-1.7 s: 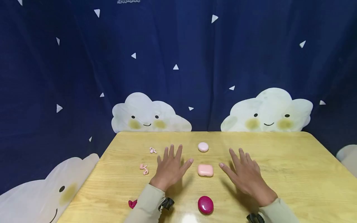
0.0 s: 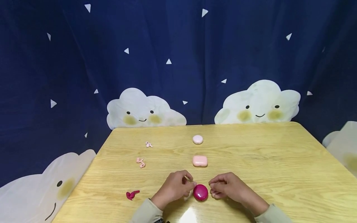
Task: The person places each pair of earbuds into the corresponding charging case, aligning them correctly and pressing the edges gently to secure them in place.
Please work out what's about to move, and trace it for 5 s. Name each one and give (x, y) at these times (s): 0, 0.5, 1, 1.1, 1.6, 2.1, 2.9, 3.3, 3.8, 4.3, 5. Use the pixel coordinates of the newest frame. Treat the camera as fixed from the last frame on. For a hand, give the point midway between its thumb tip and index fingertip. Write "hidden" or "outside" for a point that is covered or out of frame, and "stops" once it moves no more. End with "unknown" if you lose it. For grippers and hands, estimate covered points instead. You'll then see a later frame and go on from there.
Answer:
round magenta charging case: (201, 193) (201, 193) (201, 194) (201, 193) (201, 194) (200, 192) (201, 183) (202, 179) stops
left hand: (196, 182) (197, 186) (199, 187) (199, 188) (200, 189) (200, 188) (201, 179) (200, 176) (200, 175) (199, 173) (200, 178)
right hand: (211, 185) (208, 187) (207, 186) (206, 187) (206, 188) (206, 189) (206, 180) (207, 176) (206, 175) (207, 173) (206, 178)

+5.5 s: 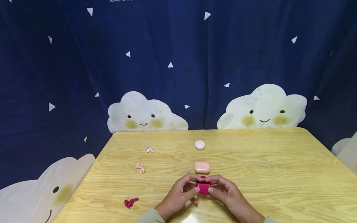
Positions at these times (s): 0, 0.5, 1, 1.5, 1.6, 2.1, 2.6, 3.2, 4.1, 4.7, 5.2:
left hand: (202, 185) (202, 184) (201, 182) (202, 181) (201, 181) (201, 180) (201, 180) (201, 181) (188, 176) (164, 169) (142, 185)

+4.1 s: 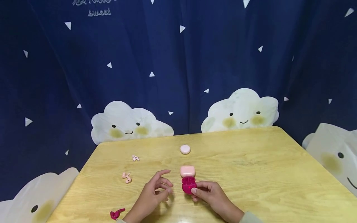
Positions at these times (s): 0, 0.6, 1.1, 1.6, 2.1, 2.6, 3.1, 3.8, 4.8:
magenta earbud: (119, 212) (119, 212) (119, 212) (119, 212) (121, 209) (122, 206) (124, 203) stops
left hand: (172, 179) (149, 175) (128, 193) (125, 202) (126, 207) (124, 210) (126, 206) stops

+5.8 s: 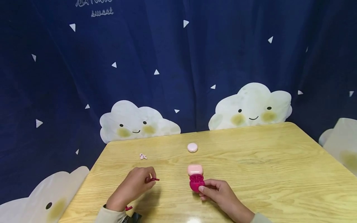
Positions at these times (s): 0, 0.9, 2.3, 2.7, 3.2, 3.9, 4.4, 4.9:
magenta earbud: (153, 180) (167, 173) (177, 176) (180, 177) (183, 177) (188, 176) (189, 177) (190, 178)
left hand: (157, 181) (168, 175) (178, 174) (182, 176) (185, 177) (190, 177) (192, 178) (192, 178)

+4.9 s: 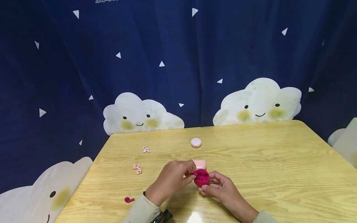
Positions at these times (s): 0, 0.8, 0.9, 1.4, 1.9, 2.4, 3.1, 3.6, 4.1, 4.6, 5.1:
left hand: (197, 174) (198, 175) (198, 175) (198, 177) (199, 178) (199, 178) (199, 179) (199, 179) (197, 178) (183, 176) (170, 179)

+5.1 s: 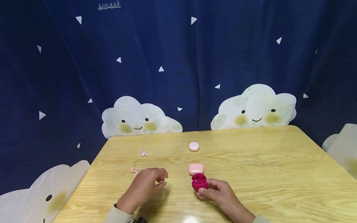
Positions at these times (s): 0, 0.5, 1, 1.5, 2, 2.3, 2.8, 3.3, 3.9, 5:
magenta earbud: hidden hidden hidden hidden hidden (129, 203) (129, 203) (130, 203) (131, 202) (143, 192)
left hand: (168, 182) (156, 185) (141, 190) (135, 197) (133, 202) (132, 205) (129, 205) (129, 207) (131, 206) (143, 194)

